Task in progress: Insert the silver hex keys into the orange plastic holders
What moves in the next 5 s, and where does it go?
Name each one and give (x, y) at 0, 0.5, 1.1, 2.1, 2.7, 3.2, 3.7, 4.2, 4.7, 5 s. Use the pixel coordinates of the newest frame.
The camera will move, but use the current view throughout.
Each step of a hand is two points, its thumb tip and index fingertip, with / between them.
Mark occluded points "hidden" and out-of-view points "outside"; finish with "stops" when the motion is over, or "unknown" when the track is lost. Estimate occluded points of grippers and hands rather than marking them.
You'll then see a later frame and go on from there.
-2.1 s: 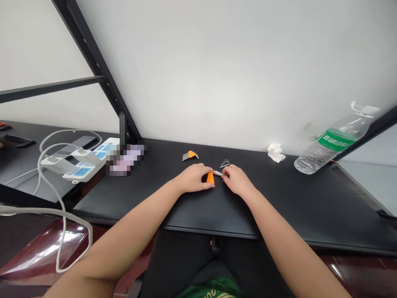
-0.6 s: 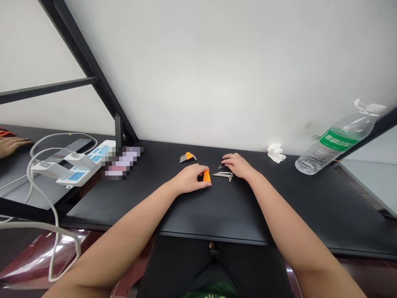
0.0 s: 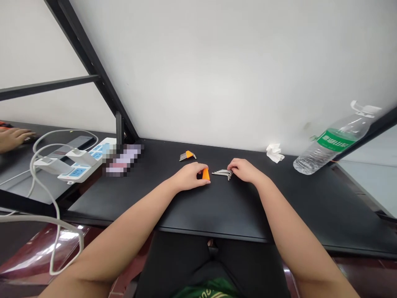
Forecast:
large silver hex key: (222, 174) (220, 174) (214, 173) (208, 179) (208, 177) (207, 176) (210, 180) (207, 180) (199, 185) (199, 185)
silver hex key: hidden hidden hidden (219, 173) (214, 172) (214, 172) (211, 176) (208, 176) (198, 182) (198, 182)
left hand: (209, 182)/(209, 172) (206, 180)/(209, 170) (204, 176)/(208, 164) (204, 178)/(209, 165) (204, 176)/(208, 166) (204, 176)/(208, 167) (206, 180)/(210, 168) (204, 179)/(208, 169) (176, 156)/(172, 148) (162, 150)/(154, 142)
right hand: (234, 168)/(228, 173) (227, 175)/(227, 175) (224, 178)/(222, 179) (228, 174)/(227, 177) (222, 174)/(221, 177) (223, 172)/(221, 176) (213, 176)/(214, 178) (227, 175)/(226, 178) (226, 180)/(227, 181) (226, 181)/(227, 181)

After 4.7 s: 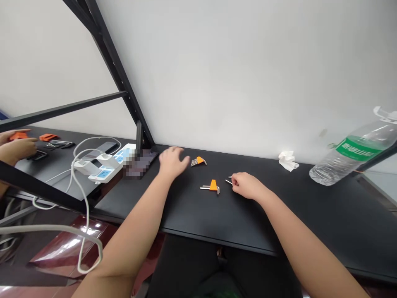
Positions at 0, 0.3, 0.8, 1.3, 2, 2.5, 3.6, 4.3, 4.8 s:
orange plastic hex key holder: (213, 185) (213, 185) (214, 183) (214, 182) (215, 178) (215, 178) (218, 177) (219, 179) (218, 180)
silver hex key: hidden hidden hidden hidden (234, 177) (232, 177) (226, 176) (225, 178) hidden
left hand: (189, 160)/(185, 152) (176, 155)/(169, 147) (216, 191)/(217, 178) (216, 189)/(218, 177) (215, 184)/(221, 168) (214, 184)/(222, 168) (217, 184)/(222, 167) (219, 185)/(225, 170) (217, 187)/(225, 170)
right hand: (237, 186)/(237, 187) (237, 186)/(238, 187) (235, 185)/(232, 188) (229, 183)/(225, 187) (240, 177)/(237, 180) (241, 179)/(240, 183) (234, 178)/(230, 180) (230, 179)/(225, 181) (242, 178)/(241, 181)

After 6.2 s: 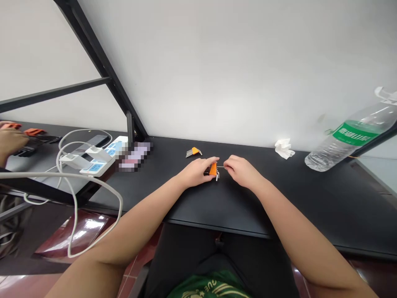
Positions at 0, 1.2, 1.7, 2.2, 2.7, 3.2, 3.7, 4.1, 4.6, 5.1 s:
right hand: (227, 167)/(225, 171) (227, 167)/(224, 171) (218, 166)/(221, 169) (218, 165)/(222, 173) (217, 165)/(223, 174) (214, 170)/(223, 176) (213, 168)/(220, 175) (217, 163)/(220, 170) (217, 163)/(219, 173) (227, 162)/(229, 166)

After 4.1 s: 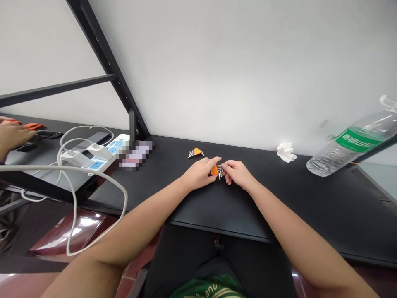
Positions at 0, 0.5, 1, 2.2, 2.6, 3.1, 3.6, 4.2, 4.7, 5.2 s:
small silver hex key: hidden hidden (231, 164) (227, 166) (224, 167) (223, 166) (222, 165) (220, 165) hidden hidden
right hand: (220, 164)/(223, 171) (221, 164)/(222, 174) (230, 164)/(232, 168) (234, 170)/(233, 173) (232, 170)/(229, 172) (230, 165)/(227, 169) (229, 165)/(225, 168) (226, 167)/(221, 168) (234, 175)/(234, 176) (231, 170)/(228, 172)

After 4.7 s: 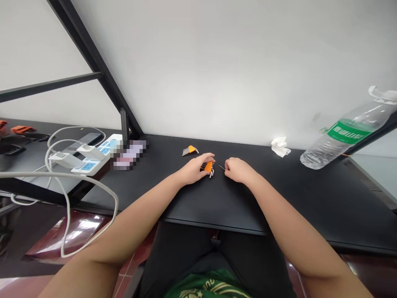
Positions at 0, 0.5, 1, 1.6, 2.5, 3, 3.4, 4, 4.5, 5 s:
orange plastic hex key holder: (209, 167) (209, 167) (210, 167) (213, 167) (211, 175) (209, 175) (209, 176) (214, 171) (218, 166) (230, 159)
left hand: (208, 173)/(214, 156) (210, 173)/(214, 155) (210, 173)/(214, 156) (214, 173)/(215, 149) (215, 222)/(218, 217) (204, 275)/(201, 268) (204, 277)/(201, 274) (198, 283)/(197, 277) stops
right hand: (228, 171)/(228, 172) (225, 167)/(222, 169) (223, 165)/(221, 167) (223, 157)/(226, 159) (210, 170)/(214, 178) (210, 173)/(212, 179) (211, 173)/(212, 178) (216, 168)/(217, 172) (218, 169)/(217, 169) (228, 160)/(230, 159)

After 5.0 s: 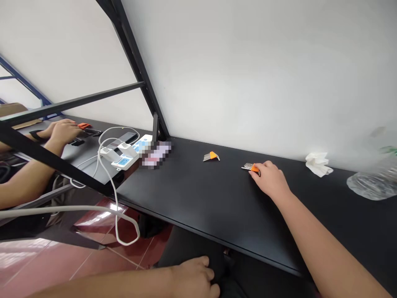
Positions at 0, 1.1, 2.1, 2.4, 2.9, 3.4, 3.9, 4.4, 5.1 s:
orange plastic hex key holder: (254, 169) (258, 167) (258, 167) (258, 167) (255, 165) (278, 165) (268, 163) (273, 163) (273, 163)
orange holder with hex keys: (213, 155) (212, 155) (212, 157) (212, 156) (214, 159) (212, 152) (209, 122) (225, 161) (235, 167)
left hand: (209, 295)/(211, 291) (211, 261)/(206, 266) (213, 163)/(214, 158) (214, 162)/(212, 161) (214, 166)/(216, 160) (213, 157)/(210, 156) (213, 129)/(213, 127) (226, 170)/(230, 162) (234, 174)/(237, 172)
right hand: (253, 170)/(255, 168) (217, 160)/(216, 159) (219, 161)/(216, 162) (220, 160)/(216, 160) (247, 169)/(242, 163) (276, 168)/(274, 160) (274, 166)/(270, 163) (281, 167)/(279, 163) (241, 171)/(236, 171)

